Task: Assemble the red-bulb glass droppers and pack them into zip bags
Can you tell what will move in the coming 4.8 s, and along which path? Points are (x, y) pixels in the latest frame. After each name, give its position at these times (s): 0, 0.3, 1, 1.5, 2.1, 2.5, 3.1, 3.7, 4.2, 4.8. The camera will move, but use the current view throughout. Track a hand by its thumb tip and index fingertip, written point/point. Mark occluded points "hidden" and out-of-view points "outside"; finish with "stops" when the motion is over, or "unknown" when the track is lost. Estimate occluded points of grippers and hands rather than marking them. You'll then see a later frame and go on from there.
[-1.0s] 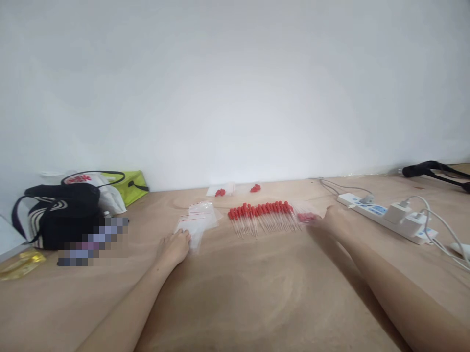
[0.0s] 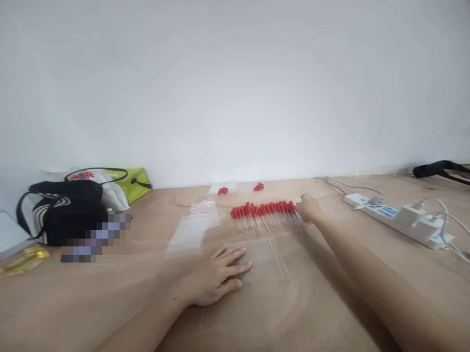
red-bulb glass dropper: (299, 214) (298, 214) (293, 232) (271, 246) (264, 254) (264, 261) stops
red-bulb glass dropper: hidden hidden hidden hidden hidden (299, 217) (297, 215) (297, 227) (280, 243) (261, 259)
right hand: (295, 206)/(298, 202) (290, 204)/(293, 204) (302, 212)/(302, 210) (285, 237)/(289, 235) (279, 255)/(282, 251) (275, 257)/(279, 267) (297, 213)/(295, 210) (298, 217)/(302, 210) (284, 238)/(291, 233) (278, 249)/(271, 254)

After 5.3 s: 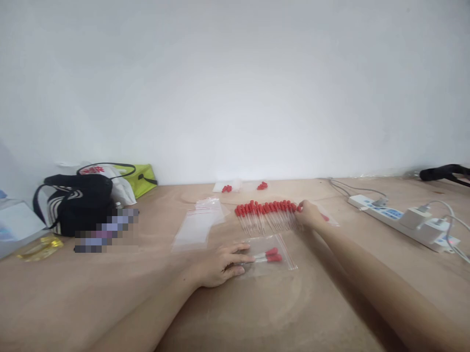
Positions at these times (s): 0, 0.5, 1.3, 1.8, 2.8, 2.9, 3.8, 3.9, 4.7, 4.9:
red-bulb glass dropper: (300, 214) (305, 212) (301, 229) (294, 233) (264, 251) (264, 251) (264, 251) (264, 251) hidden hidden
red-bulb glass dropper: hidden hidden hidden hidden (298, 216) (298, 216) (304, 214) (304, 222) (277, 246) (270, 249)
left hand: (243, 272)/(256, 262) (244, 270)/(257, 256) (245, 269)/(255, 251) (244, 269)/(257, 253) (243, 269)/(258, 259) (244, 269)/(258, 259) (244, 270)/(258, 258) stops
right hand: (297, 213)/(298, 210) (301, 212)/(307, 200) (300, 223)/(309, 216) (290, 228)/(300, 227) (291, 231)/(287, 230) (299, 223)/(296, 223) (300, 211)/(307, 200) (301, 216)/(310, 204) (282, 247)/(286, 242) (280, 251)/(283, 250)

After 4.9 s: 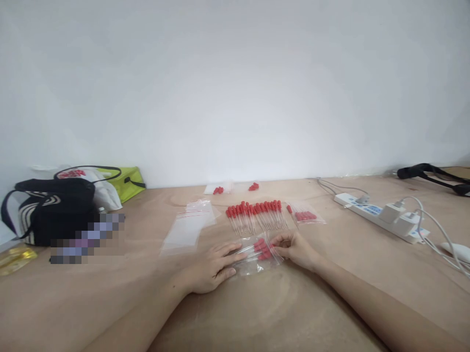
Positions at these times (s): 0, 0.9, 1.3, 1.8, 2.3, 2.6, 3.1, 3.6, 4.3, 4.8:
clear zip bag: (256, 253) (256, 254) (254, 253) (256, 254) (257, 253) (257, 252) (258, 253) (255, 254) (243, 233) (298, 215)
red-bulb glass dropper: (292, 216) (292, 216) (288, 212) (289, 230) (285, 235) (284, 235) (260, 252) (258, 254) hidden hidden
right hand: (269, 251)/(272, 250) (291, 214)/(292, 215) (286, 211)/(287, 209) (287, 226)/(294, 217) (284, 230)/(292, 224) (284, 230)/(292, 229) (272, 254)/(273, 247) (271, 241)/(274, 243) (278, 217)/(279, 221) (306, 209)/(307, 210)

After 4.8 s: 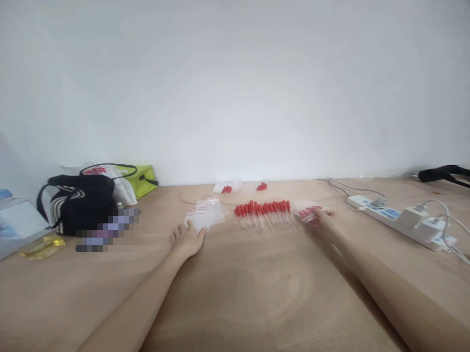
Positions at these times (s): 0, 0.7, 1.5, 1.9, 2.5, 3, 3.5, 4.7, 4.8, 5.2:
clear zip bag: (197, 223) (241, 236) (250, 251) (253, 252) (260, 252) stops
red-bulb glass dropper: (291, 213) (291, 213) (290, 213) (290, 227) (275, 246) (266, 250) (263, 251) (263, 256) stops
red-bulb glass dropper: hidden hidden hidden hidden hidden hidden hidden hidden (278, 214) (296, 225)
left hand: (202, 227)/(188, 222) (228, 244)/(239, 236) (242, 270)/(252, 254) (237, 266)/(246, 249) (243, 267)/(252, 247) (245, 269)/(254, 250) (244, 267)/(252, 246) (242, 272)/(252, 257) stops
right hand: (316, 210)/(317, 211) (290, 211)/(291, 208) (289, 208)/(295, 194) (291, 222)/(297, 214) (281, 251)/(287, 245) (278, 252)/(274, 245) (276, 250)/(273, 250) (271, 215)/(272, 213) (272, 213)/(273, 214) (293, 223)/(297, 209)

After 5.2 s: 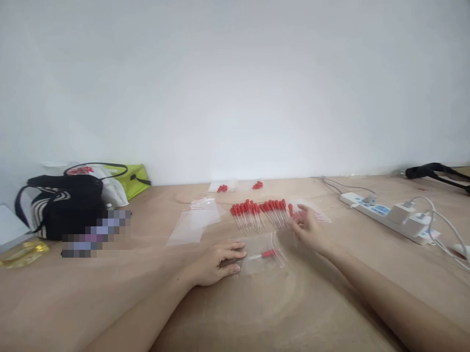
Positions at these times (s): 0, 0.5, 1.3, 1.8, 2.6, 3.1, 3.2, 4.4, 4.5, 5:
red-bulb glass dropper: (292, 224) (290, 227) (269, 250) (264, 248) stops
red-bulb glass dropper: hidden hidden hidden hidden hidden hidden (270, 211) (292, 226) (290, 229) (276, 238)
left hand: (240, 271)/(248, 256) (241, 270)/(249, 254) (240, 269)/(248, 247) (241, 269)/(249, 247) (240, 269)/(250, 256) (239, 270)/(250, 256) (240, 269)/(250, 256) (239, 268)/(251, 257) (238, 267)/(248, 246) (238, 268)/(247, 245)
right hand: (290, 222)/(294, 208) (287, 225)/(294, 218) (275, 241)/(277, 240) (273, 245)/(280, 240) (285, 233)/(282, 227) (266, 206)/(270, 208) (266, 207)/(269, 209) (290, 221)/(297, 217) (289, 222)/(294, 220) (280, 235)/(281, 234)

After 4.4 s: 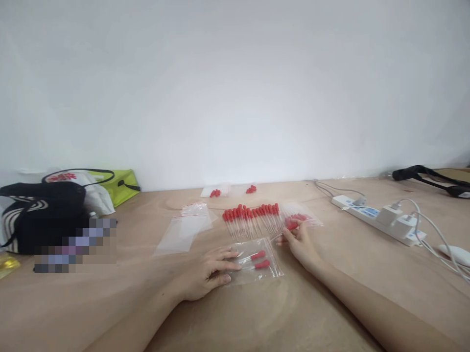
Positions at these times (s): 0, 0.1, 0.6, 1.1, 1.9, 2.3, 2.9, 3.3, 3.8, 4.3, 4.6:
red-bulb glass dropper: (284, 232) (282, 235) (268, 245) (254, 258) (250, 254) (250, 254) (250, 254) (250, 254) (250, 254) (250, 254) hidden
red-bulb glass dropper: hidden hidden hidden hidden hidden hidden (258, 211) (289, 228) (270, 246) (252, 258) (252, 258)
left hand: (230, 278)/(243, 267) (229, 278)/(240, 254) (229, 278)/(239, 253) (232, 278)/(241, 253) (232, 279)/(245, 263) stops
right hand: (283, 226)/(290, 222) (282, 228)/(287, 225) (273, 242)/(274, 240) (266, 251)/(267, 260) (258, 218)/(254, 217) (256, 217)/(254, 215) (258, 214)/(258, 203) (288, 225)/(292, 212) (273, 250)/(275, 245) (274, 244)/(272, 239) (272, 219)/(271, 216)

